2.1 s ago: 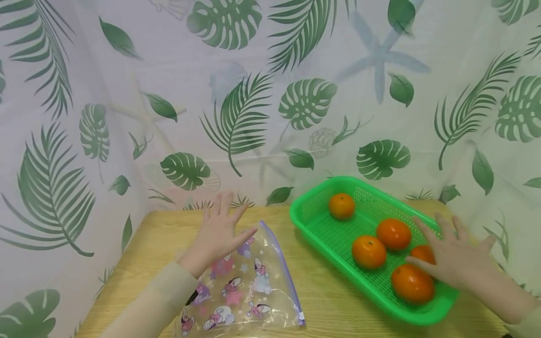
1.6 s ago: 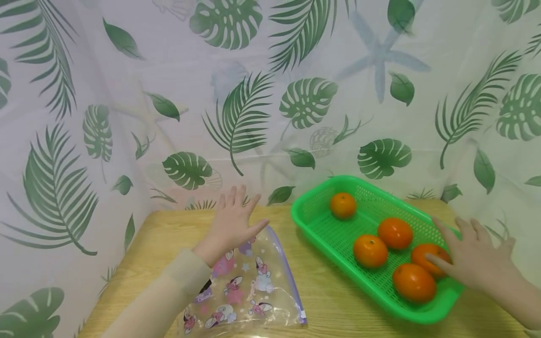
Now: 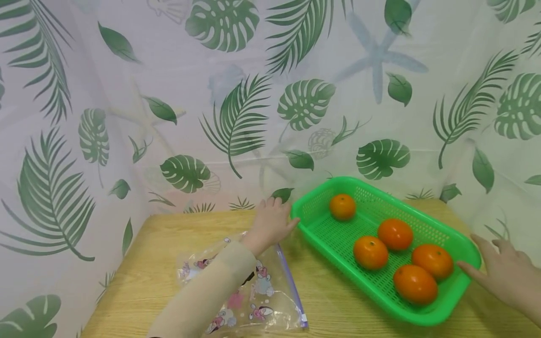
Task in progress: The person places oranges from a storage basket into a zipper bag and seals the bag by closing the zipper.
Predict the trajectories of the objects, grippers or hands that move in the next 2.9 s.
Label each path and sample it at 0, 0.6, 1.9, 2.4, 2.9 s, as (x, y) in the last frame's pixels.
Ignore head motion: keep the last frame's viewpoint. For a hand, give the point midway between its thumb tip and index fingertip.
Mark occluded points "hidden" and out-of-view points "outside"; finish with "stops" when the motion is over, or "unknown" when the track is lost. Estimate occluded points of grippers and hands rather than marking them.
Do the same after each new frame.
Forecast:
green plastic basket: (383, 250) (383, 250) (392, 252) (399, 253) (406, 255)
small orange: (342, 207) (342, 207) (349, 207) (354, 207) (362, 207)
left hand: (301, 210) (303, 211) (307, 215) (318, 215) (319, 212)

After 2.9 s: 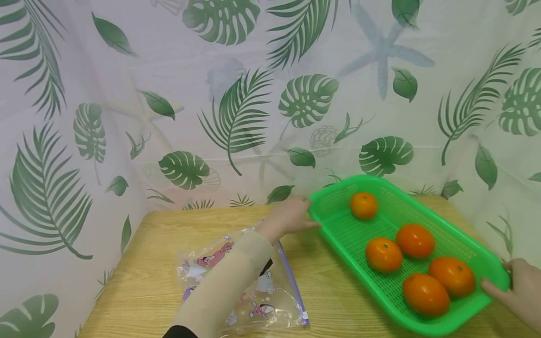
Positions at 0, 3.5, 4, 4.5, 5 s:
small orange: (363, 206) (386, 206) stops
left hand: (320, 210) (331, 214) (318, 215) (308, 217) (298, 219)

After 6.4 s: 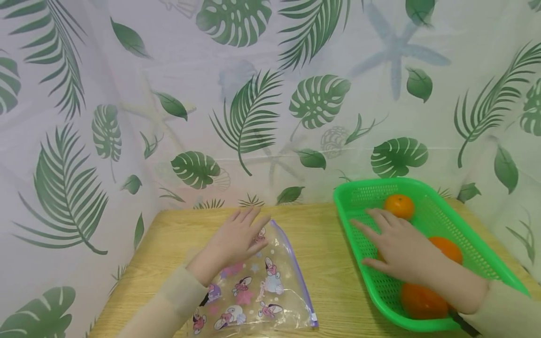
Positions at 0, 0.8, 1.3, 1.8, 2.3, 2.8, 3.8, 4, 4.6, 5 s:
clear cartoon-print bag with purple zipper: (251, 284) (251, 284) (251, 284) (251, 284) (251, 284) (251, 284) (247, 268) (250, 262) (259, 258) (263, 259)
left hand: (277, 224) (279, 232) (279, 234) (279, 236) (277, 235) (275, 231) (272, 212) (275, 210) (284, 214) (285, 213)
right hand: (356, 235) (328, 242) (316, 241) (309, 246) (306, 249) (298, 243) (291, 233) (293, 230) (290, 223) (288, 217)

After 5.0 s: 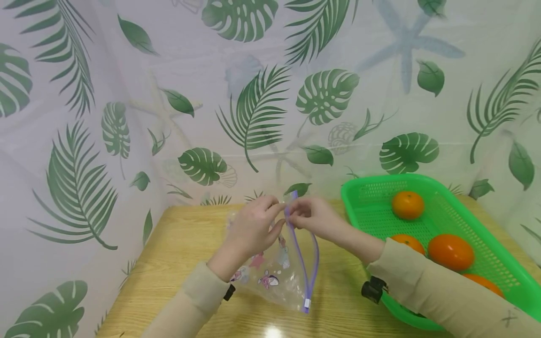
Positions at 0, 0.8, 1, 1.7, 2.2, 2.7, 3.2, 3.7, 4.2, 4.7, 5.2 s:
clear cartoon-print bag with purple zipper: (270, 256) (264, 252) (263, 252) (264, 253) (262, 251) (266, 249) (265, 249) (270, 246) (270, 242) stops
left hand: (292, 210) (293, 210) (290, 208) (286, 206) (283, 201) (287, 201) (281, 210) (278, 210) (274, 208) (274, 207) (269, 206)
right hand: (295, 214) (293, 208) (295, 207) (302, 206) (306, 206) (305, 201) (306, 201) (304, 198) stops

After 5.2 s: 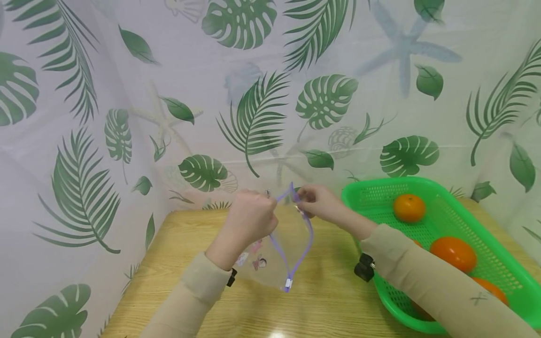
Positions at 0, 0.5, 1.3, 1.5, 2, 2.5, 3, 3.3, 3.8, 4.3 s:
left hand: (271, 211) (274, 209) (281, 208) (281, 216) (282, 216) (285, 209) (285, 205) (285, 205) (281, 205) (279, 205)
right hand: (303, 201) (307, 200) (306, 200) (307, 202) (308, 204) (307, 203) (308, 203) (311, 203) (331, 206) (345, 203)

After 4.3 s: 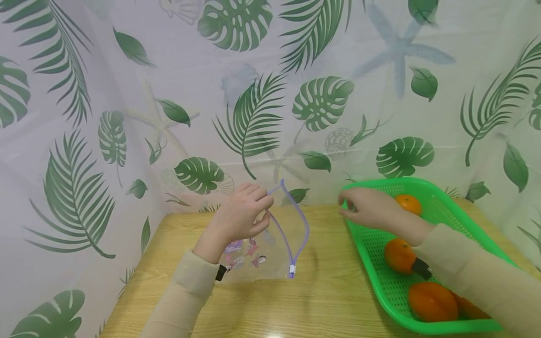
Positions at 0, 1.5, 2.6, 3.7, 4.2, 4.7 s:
right hand: (341, 206) (387, 198) (397, 201) (396, 206) stops

